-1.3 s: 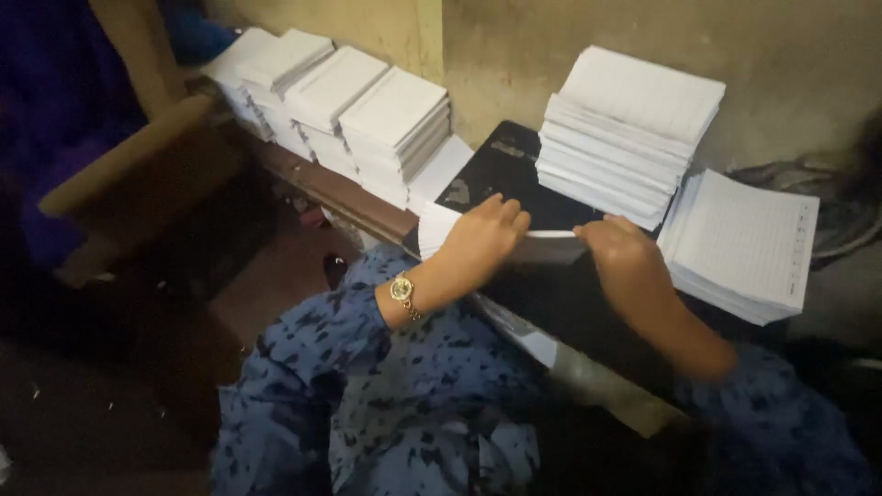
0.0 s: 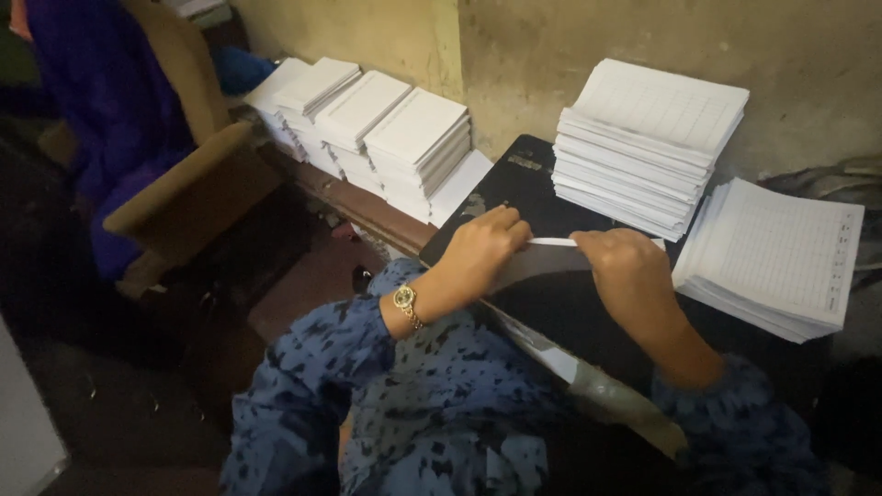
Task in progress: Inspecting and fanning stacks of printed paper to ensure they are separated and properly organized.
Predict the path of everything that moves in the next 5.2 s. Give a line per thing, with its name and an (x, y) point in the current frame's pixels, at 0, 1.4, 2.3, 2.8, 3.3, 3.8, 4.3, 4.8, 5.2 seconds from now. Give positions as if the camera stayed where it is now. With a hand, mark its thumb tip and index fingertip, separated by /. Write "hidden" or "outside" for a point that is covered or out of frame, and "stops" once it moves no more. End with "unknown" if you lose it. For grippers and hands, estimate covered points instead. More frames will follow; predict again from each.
bundle of printed sheets: (551, 258) (551, 263) (553, 268) (551, 281) (545, 271) (566, 231) (572, 237) (571, 236) (521, 299)
left hand: (527, 244)/(518, 243) (516, 245)/(508, 240) (503, 254)/(504, 253) (481, 257)/(480, 255) (537, 263)/(545, 252) (514, 225)/(514, 207) (515, 243)/(520, 227) (516, 247)/(515, 248) (489, 276)/(493, 268)
right hand: (585, 243)/(578, 242) (561, 243)/(566, 245) (555, 251)/(557, 253) (595, 259)/(589, 256) (566, 247)/(561, 241) (582, 254)/(602, 230) (598, 247)/(608, 238) (595, 247)/(603, 242) (620, 280)/(585, 259)

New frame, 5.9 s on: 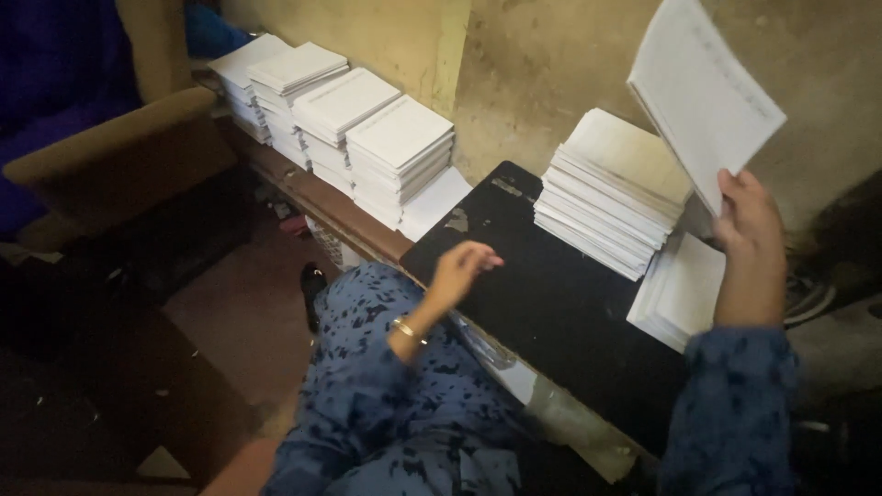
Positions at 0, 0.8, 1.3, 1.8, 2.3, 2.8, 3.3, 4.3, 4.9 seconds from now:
bundle of printed sheets: (703, 99) (652, 171) stops
bundle of printed sheets: (692, 282) (692, 282) (698, 337) (585, 399) (560, 344) (548, 324) (523, 320) (506, 341) (507, 335)
left hand: (482, 247)/(493, 253) (510, 294)/(515, 290) (510, 285)/(516, 283) (499, 299)/(514, 302) (505, 337)/(505, 314) (485, 315)/(505, 324) (497, 332)/(488, 325) (476, 345)/(463, 334) (480, 340)/(458, 340)
right hand: (721, 171)/(717, 164) (740, 236)/(761, 235) (679, 380)/(672, 353) (669, 424)/(626, 390) (656, 338)/(620, 317) (588, 340)/(585, 321) (607, 337)/(605, 319) (856, 485)/(873, 482) (579, 288)/(571, 282)

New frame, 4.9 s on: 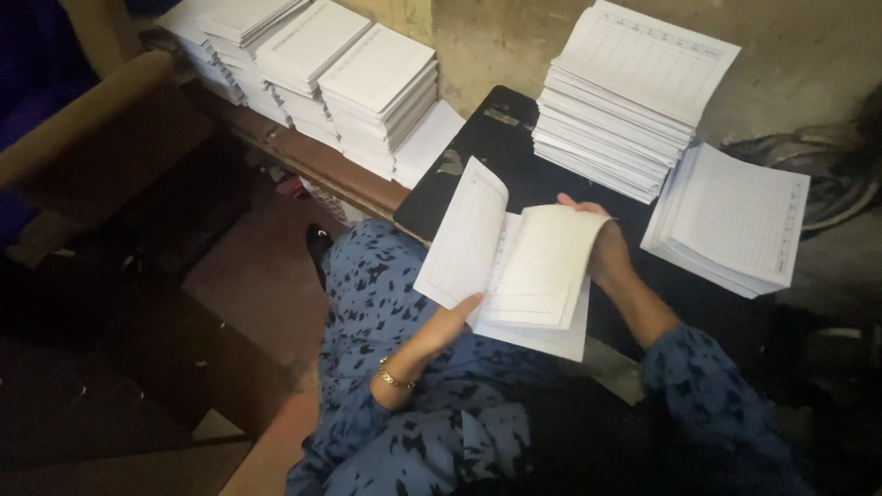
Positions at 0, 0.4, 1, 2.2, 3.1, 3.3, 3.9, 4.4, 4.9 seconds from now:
bundle of printed sheets: (513, 269) (526, 277) (527, 268) (527, 258) (523, 257) (522, 258) (523, 253) (544, 241) (517, 252)
left hand: (482, 278)/(462, 280) (486, 279)/(471, 286) (497, 293)/(489, 287) (499, 322)/(500, 282) (512, 307)/(512, 306) (510, 306)/(506, 304) (503, 305)/(501, 276) (456, 278)/(467, 247) (463, 275)/(469, 255)
right hand: (583, 212)/(574, 207) (607, 244)/(595, 244) (582, 233)/(567, 231) (551, 266)/(552, 243) (567, 259)/(551, 236) (568, 259)/(553, 236) (553, 264)/(557, 234) (611, 229)/(611, 200) (557, 253)/(558, 226)

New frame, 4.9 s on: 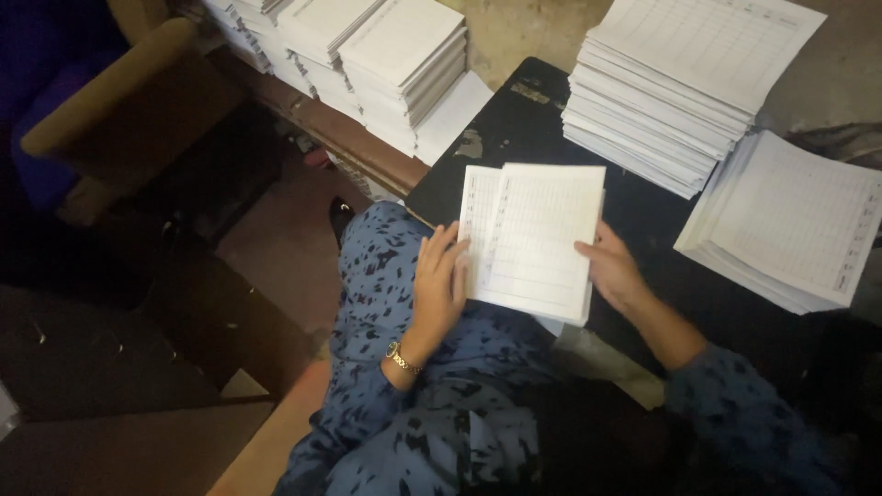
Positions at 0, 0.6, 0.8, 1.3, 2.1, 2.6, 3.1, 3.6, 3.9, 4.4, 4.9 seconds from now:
left hand: (470, 265)/(477, 244) (525, 315)/(525, 287) (523, 308)/(523, 288) (516, 286)/(508, 283) (463, 276)/(474, 268) (499, 294)/(493, 248) (518, 300)/(516, 259) (524, 311)/(526, 292) (513, 295)/(514, 288) (512, 288)/(497, 277) (506, 287)/(497, 279)
right hand: (579, 243)/(584, 213) (575, 242)/(579, 216) (576, 238)/(578, 215) (610, 217)/(574, 211) (605, 237)/(613, 193) (594, 243)/(596, 198) (573, 247)/(581, 208) (582, 235)/(581, 211) (599, 220)/(577, 207) (628, 215)/(579, 209) (576, 247)/(584, 217)

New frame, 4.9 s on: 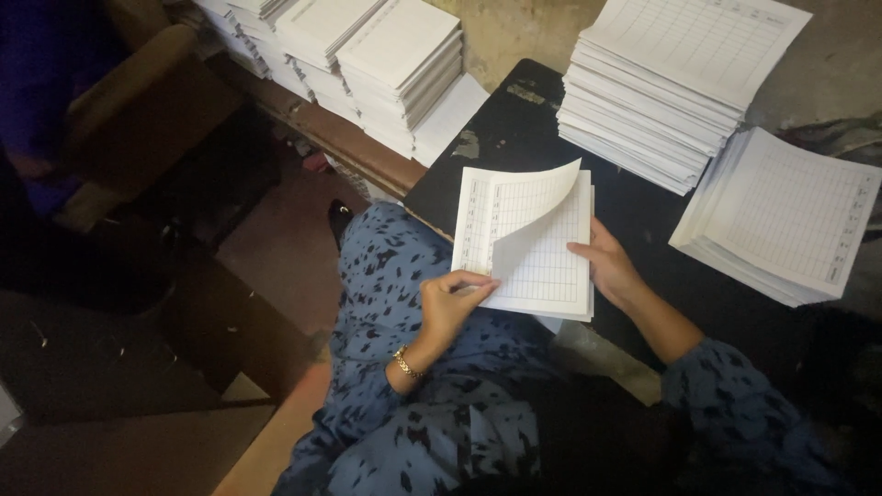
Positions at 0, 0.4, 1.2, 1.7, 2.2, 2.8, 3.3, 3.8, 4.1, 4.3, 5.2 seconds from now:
bundle of printed sheets: (525, 241) (524, 240) (537, 235) (525, 242) (525, 242) (524, 240) (526, 240) (529, 244) (543, 234) (548, 233) (524, 240)
left hand: (502, 285)/(493, 277) (501, 297)/(511, 259) (481, 282)/(485, 245) (523, 314)/(523, 280) (512, 288)/(512, 280) (501, 278)/(492, 271) (506, 282)/(488, 277) (477, 275)/(488, 269) (503, 298)/(502, 259) (520, 314)/(504, 264) (517, 297)/(522, 288)
right hand: (571, 245)/(579, 216) (564, 246)/(574, 207) (587, 235)/(589, 198) (569, 238)/(571, 212) (592, 221)/(570, 211) (597, 216)/(568, 212) (585, 227)/(574, 216) (569, 242)/(575, 214) (656, 217)/(652, 181) (648, 222)/(644, 188) (583, 223)/(567, 215)

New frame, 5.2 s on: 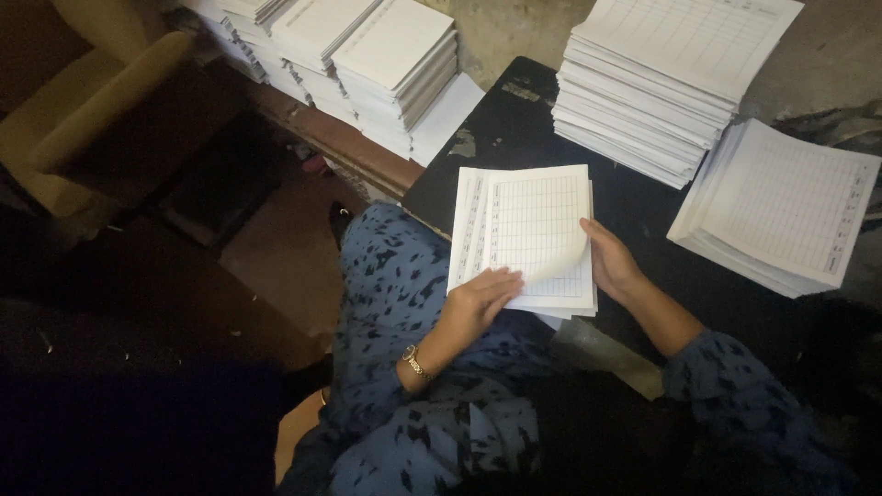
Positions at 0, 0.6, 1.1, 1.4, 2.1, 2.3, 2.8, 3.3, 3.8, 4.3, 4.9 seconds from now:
bundle of printed sheets: (524, 238) (524, 236) (527, 232) (544, 230) (521, 243) (521, 242) (523, 241) (536, 229) (534, 235) (522, 241) (523, 243)
left hand: (518, 294)/(523, 286) (496, 277)/(478, 277) (467, 274)/(472, 288) (516, 308)/(504, 265) (524, 311)/(524, 284) (524, 310)/(523, 283) (493, 275)/(488, 273) (485, 279)/(501, 247) (491, 278)/(489, 240) (522, 308)/(522, 281) (507, 285)/(507, 281)
right hand: (583, 219)/(567, 212) (600, 210)/(566, 207) (595, 228)/(595, 200) (640, 210)/(637, 177) (576, 225)/(567, 213) (585, 216)/(563, 212) (579, 226)/(566, 215) (612, 225)/(616, 186) (578, 238)/(582, 202) (574, 223)/(568, 208) (599, 213)/(563, 206)

